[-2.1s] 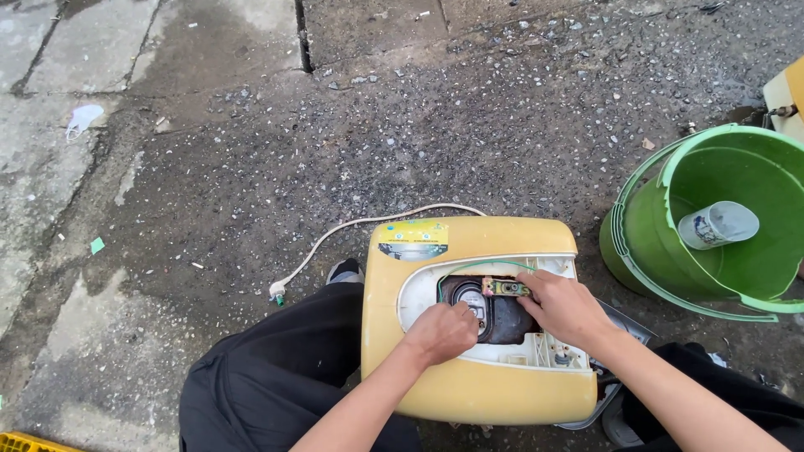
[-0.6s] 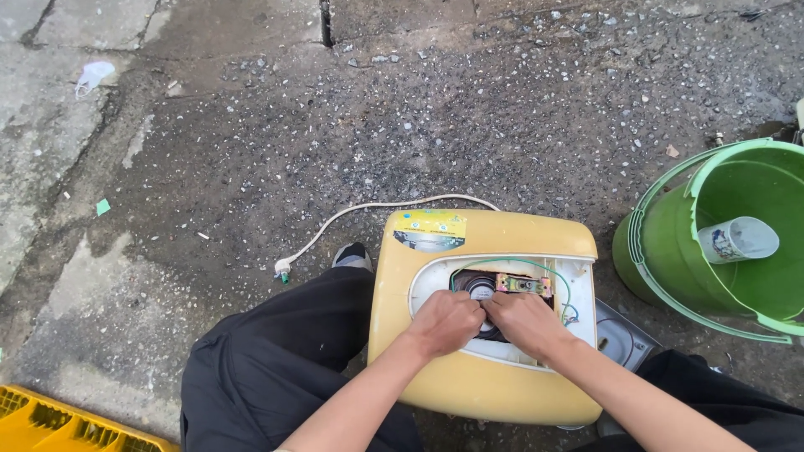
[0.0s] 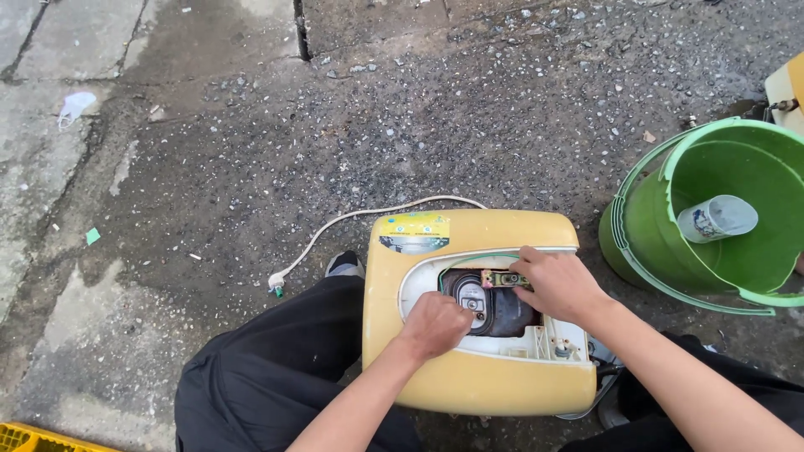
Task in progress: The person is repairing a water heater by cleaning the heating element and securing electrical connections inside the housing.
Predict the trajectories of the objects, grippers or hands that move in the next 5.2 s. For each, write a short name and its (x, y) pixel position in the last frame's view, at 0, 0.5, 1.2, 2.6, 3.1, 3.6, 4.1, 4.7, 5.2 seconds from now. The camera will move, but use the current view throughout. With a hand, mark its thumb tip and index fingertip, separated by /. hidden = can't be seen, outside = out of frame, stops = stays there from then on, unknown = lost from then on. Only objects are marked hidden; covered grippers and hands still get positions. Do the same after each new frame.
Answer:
small rusty metal clamp bracket: (505, 279) (482, 302) (472, 299) stops
right hand: (522, 289)/(520, 273) (496, 310)/(490, 294) (483, 303)/(478, 297) (486, 304)/(480, 303) (488, 308)/(479, 297) (487, 306)/(486, 296) (485, 307)/(484, 299) stops

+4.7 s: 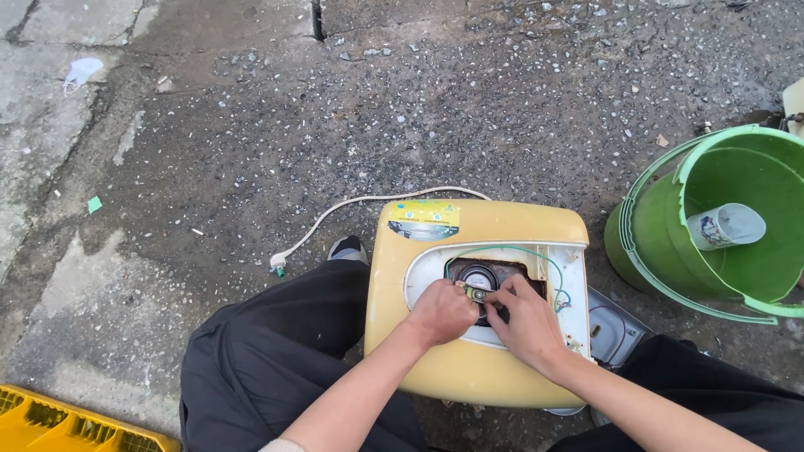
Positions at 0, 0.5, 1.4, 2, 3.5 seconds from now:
left hand: (466, 298)/(460, 311) (467, 300)/(461, 314) (468, 299)/(462, 312) (467, 304)/(461, 315) (462, 301)/(461, 283)
right hand: (490, 311)/(490, 307) (490, 310)/(487, 302) (492, 312)/(490, 307) (501, 313)/(488, 288) (477, 299)/(490, 301)

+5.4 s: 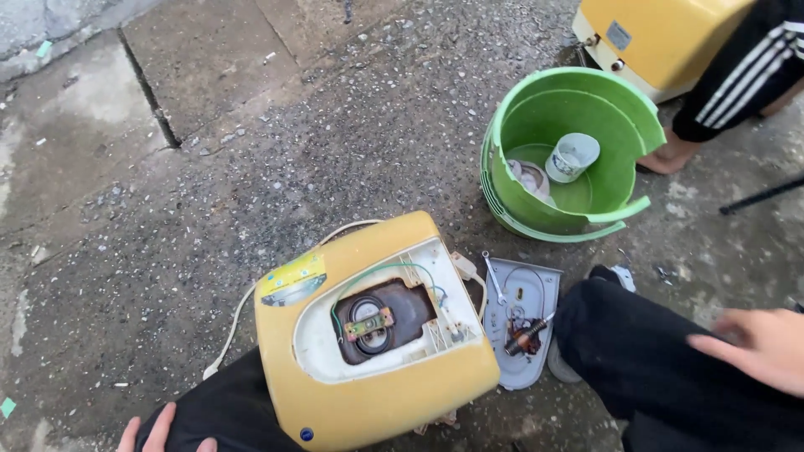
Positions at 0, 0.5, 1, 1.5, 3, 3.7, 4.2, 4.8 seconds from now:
small silver wrench: (494, 279) (497, 273) (505, 259) (376, 377) (360, 334) stops
right hand: (698, 345)/(727, 345) (504, 290)/(510, 286) (517, 278)/(529, 281) (410, 363)/(416, 356) (392, 340)/(399, 338) stops

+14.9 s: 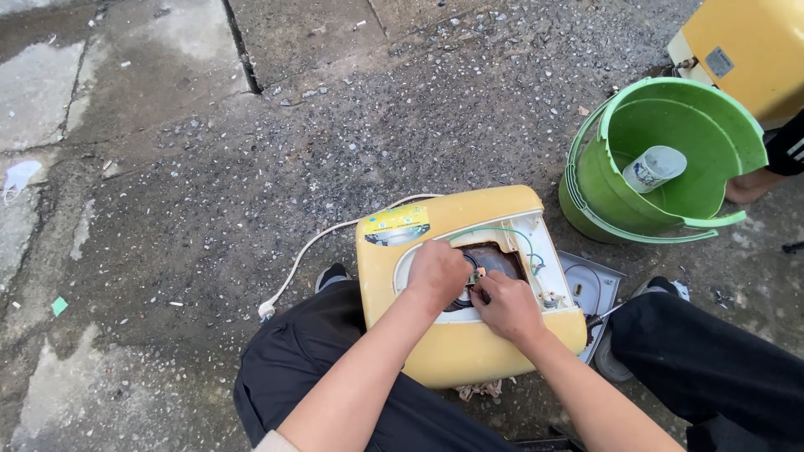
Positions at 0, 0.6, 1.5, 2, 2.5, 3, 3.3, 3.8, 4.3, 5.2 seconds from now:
left hand: (456, 274)/(445, 274) (448, 271)/(443, 279) (457, 267)/(448, 277) (453, 272)/(446, 282) (459, 271)/(450, 279) (451, 271)/(443, 279) (455, 271)/(443, 283) (455, 267)/(446, 278) (463, 267)/(455, 278) (467, 257)/(455, 255)
right hand: (475, 295)/(482, 295) (479, 295)/(487, 294) (479, 294)/(486, 294) (478, 294)/(485, 293) (478, 293)/(484, 292) (480, 291)/(486, 291) (480, 292)/(487, 292) (477, 295)/(483, 292) (468, 292)/(472, 284) (481, 329)/(493, 291)

